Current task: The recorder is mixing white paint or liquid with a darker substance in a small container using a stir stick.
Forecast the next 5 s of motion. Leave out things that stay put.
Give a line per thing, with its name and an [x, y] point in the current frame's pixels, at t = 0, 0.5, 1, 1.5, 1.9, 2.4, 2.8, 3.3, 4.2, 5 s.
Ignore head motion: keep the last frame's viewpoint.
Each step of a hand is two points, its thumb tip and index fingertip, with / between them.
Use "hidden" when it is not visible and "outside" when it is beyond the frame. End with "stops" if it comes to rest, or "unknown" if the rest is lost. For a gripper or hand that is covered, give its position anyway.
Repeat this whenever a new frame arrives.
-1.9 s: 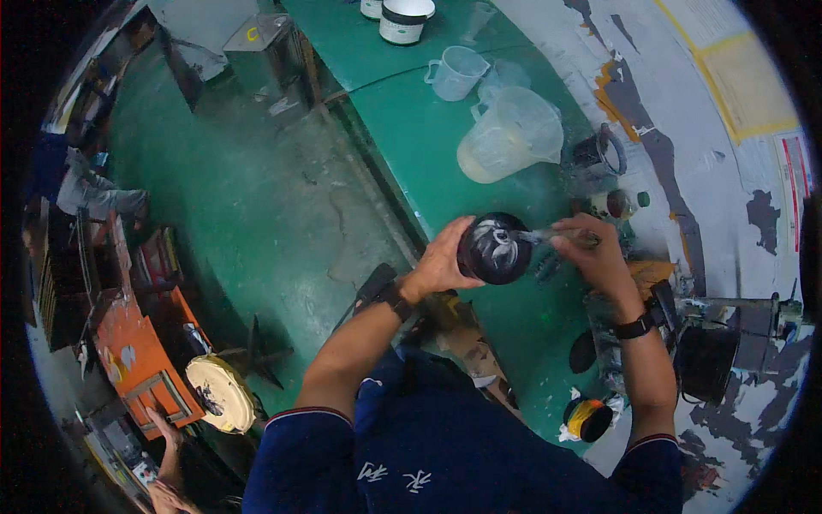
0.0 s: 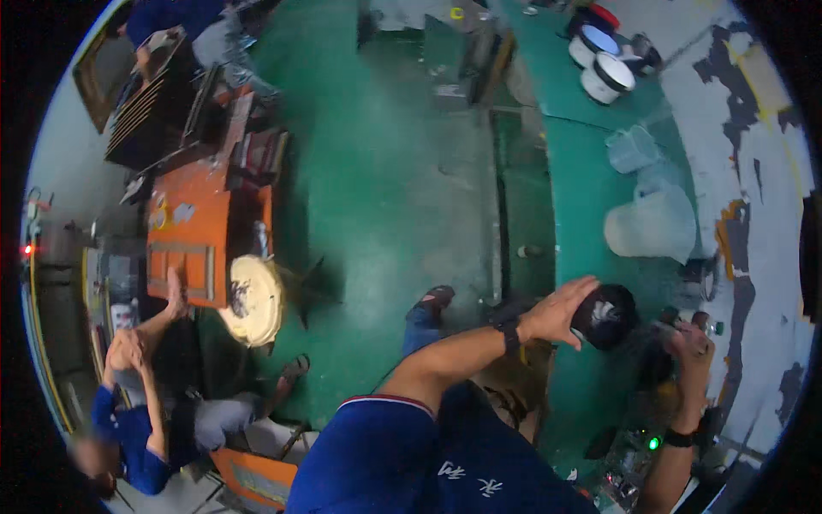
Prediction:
metal stir spatula: [673, 332] [649, 332] [669, 322] [649, 331] [658, 328] [667, 322] [649, 338] [667, 320] [661, 313] [667, 324]
right hand: [671, 336]/[673, 330] [658, 333]/[656, 328] [673, 329]/[675, 320] [661, 327]/[659, 323] [670, 327]/[668, 321] [662, 333]/[667, 316] [657, 336]/[656, 332] [667, 325]/[673, 313] [665, 319]/[668, 310] [664, 333]/[671, 317]

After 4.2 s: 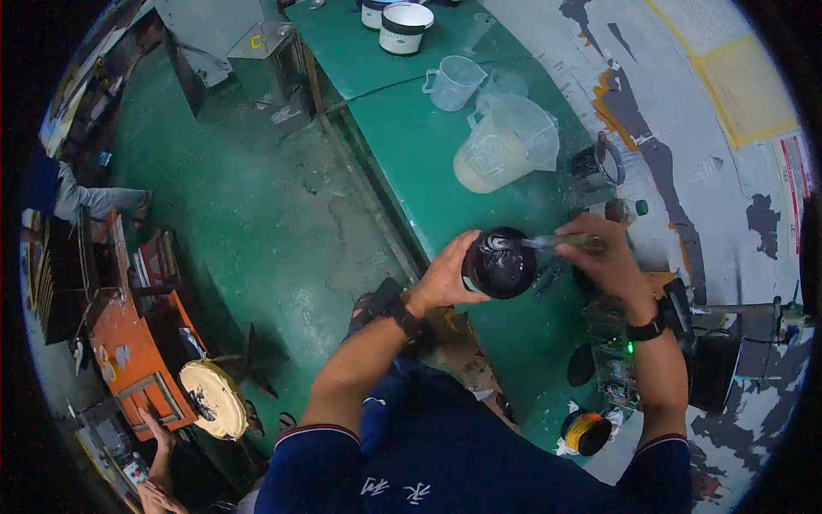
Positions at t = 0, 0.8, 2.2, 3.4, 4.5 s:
small black paint container: [500, 262] [500, 263] [524, 346] [527, 346] [533, 338]
metal stir spatula: [557, 242] [567, 253] [593, 348] [583, 358] [575, 353]
left hand: [485, 295]/[478, 231] [485, 304]/[473, 235] [500, 366]/[521, 310] [504, 367]/[524, 313] [516, 363]/[522, 308]
right hand: [565, 246]/[566, 234] [567, 263]/[568, 243] [590, 352]/[593, 342] [578, 363]/[583, 351] [587, 351]/[584, 344]

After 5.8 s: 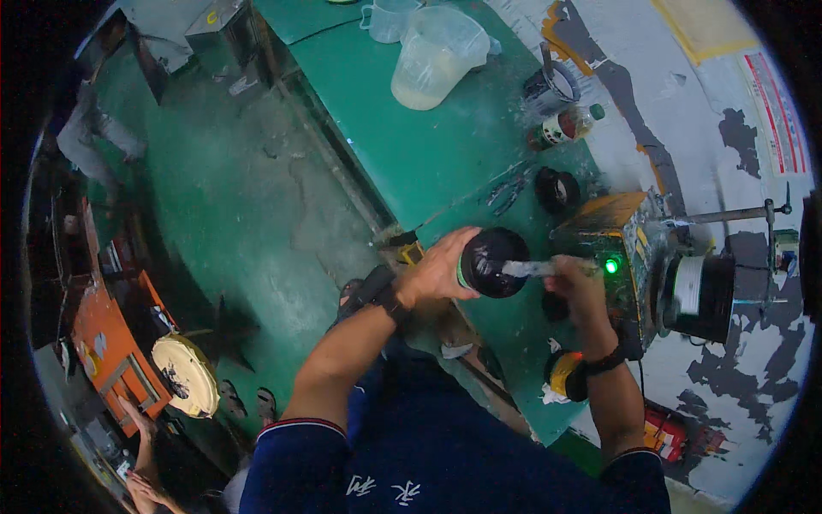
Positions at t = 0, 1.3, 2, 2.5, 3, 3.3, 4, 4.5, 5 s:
metal stir spatula: [547, 269] [560, 255] [557, 255] [568, 259] [547, 275] [561, 255] [558, 260] [563, 246] [555, 269]
right hand: [562, 261]/[556, 259] [563, 256]/[564, 245] [561, 257]/[563, 248] [584, 256]/[580, 249] [563, 270]/[559, 263] [561, 272]/[558, 251] [563, 262]/[561, 254] [568, 244]/[568, 234] [573, 263]/[567, 258]

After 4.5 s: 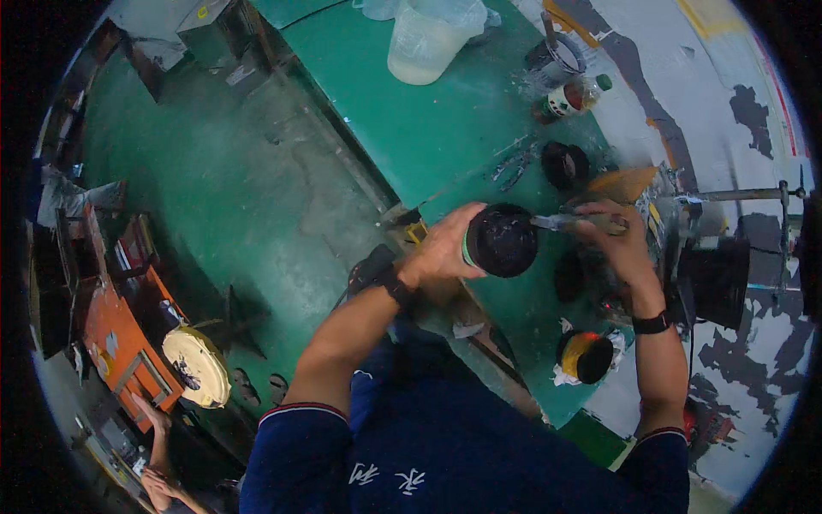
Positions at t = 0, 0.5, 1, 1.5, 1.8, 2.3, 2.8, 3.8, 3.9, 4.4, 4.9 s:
metal stir spatula: [575, 224] [567, 248] [569, 239] [579, 229] [570, 246] [567, 229] [579, 240] [538, 236] [536, 238] [572, 260] [568, 248]
right hand: [580, 221]/[580, 211] [586, 242]/[579, 237] [580, 239]/[578, 231] [585, 231]/[586, 219] [577, 242]/[575, 237] [576, 233]/[576, 220] [594, 236]/[590, 230] [534, 249]/[535, 229] [531, 253]/[531, 232] [568, 269]/[570, 249] [573, 245]/[570, 239]

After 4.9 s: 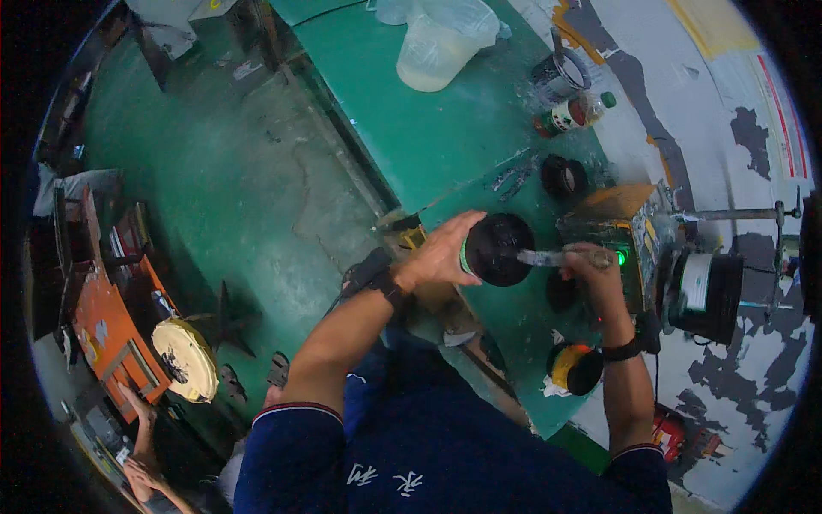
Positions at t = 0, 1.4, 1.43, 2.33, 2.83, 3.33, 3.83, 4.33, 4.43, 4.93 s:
small black paint container: [497, 249] [497, 250] [495, 250] [505, 242] [509, 233] [535, 234] [535, 241] stops
metal stir spatula: [563, 258] [550, 232] [553, 229] [542, 248] [554, 258] [528, 274] [522, 271] [519, 234] [515, 239] [535, 270]
left hand: [477, 281]/[482, 214] [477, 279]/[483, 212] [477, 279]/[482, 212] [467, 285]/[479, 210] [464, 276]/[481, 202] [462, 267]/[487, 217] [485, 189]/[496, 177] [495, 169]/[520, 153] [494, 170]/[503, 160] [483, 160]/[498, 149]
right hand: [567, 255]/[564, 249] [549, 242]/[548, 224] [549, 240]/[548, 223] [548, 248]/[545, 240] [547, 263]/[553, 248] [533, 270]/[528, 269] [516, 260]/[527, 262] [509, 233]/[520, 238] [509, 230]/[524, 233] [526, 255]/[534, 261]

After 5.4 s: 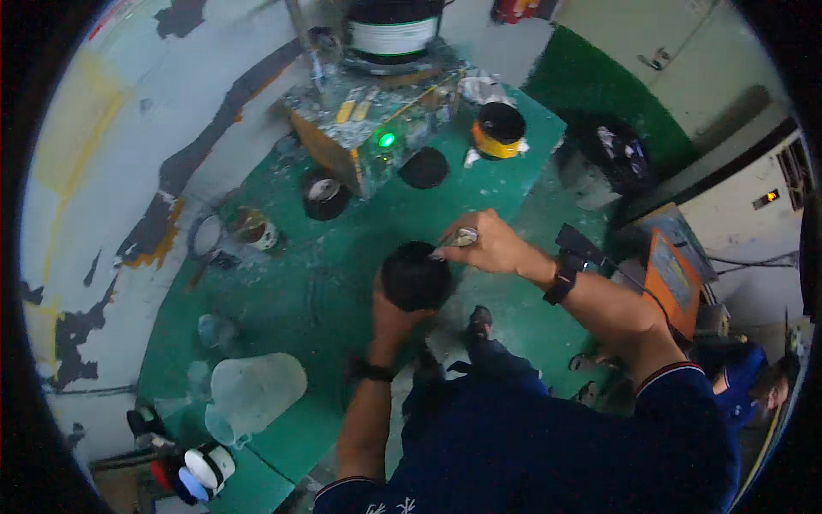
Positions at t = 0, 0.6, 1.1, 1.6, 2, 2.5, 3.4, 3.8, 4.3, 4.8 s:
small black paint container: [416, 276] [430, 266] [413, 276] [419, 274] [417, 276] [420, 273] [419, 274] [418, 275] stops
metal stir spatula: [455, 242] [448, 234] [462, 261] [452, 234] [450, 241] [469, 251] [445, 236] [470, 248] [459, 231] [436, 240]
right hand: [444, 256]/[448, 245] [433, 250]/[439, 233] [453, 258]/[458, 262] [441, 249]/[454, 243] [437, 250]/[448, 241] [461, 247]/[465, 252] [434, 250]/[439, 233] [463, 244]/[466, 246] [450, 247]/[456, 235] [432, 252]/[431, 236]

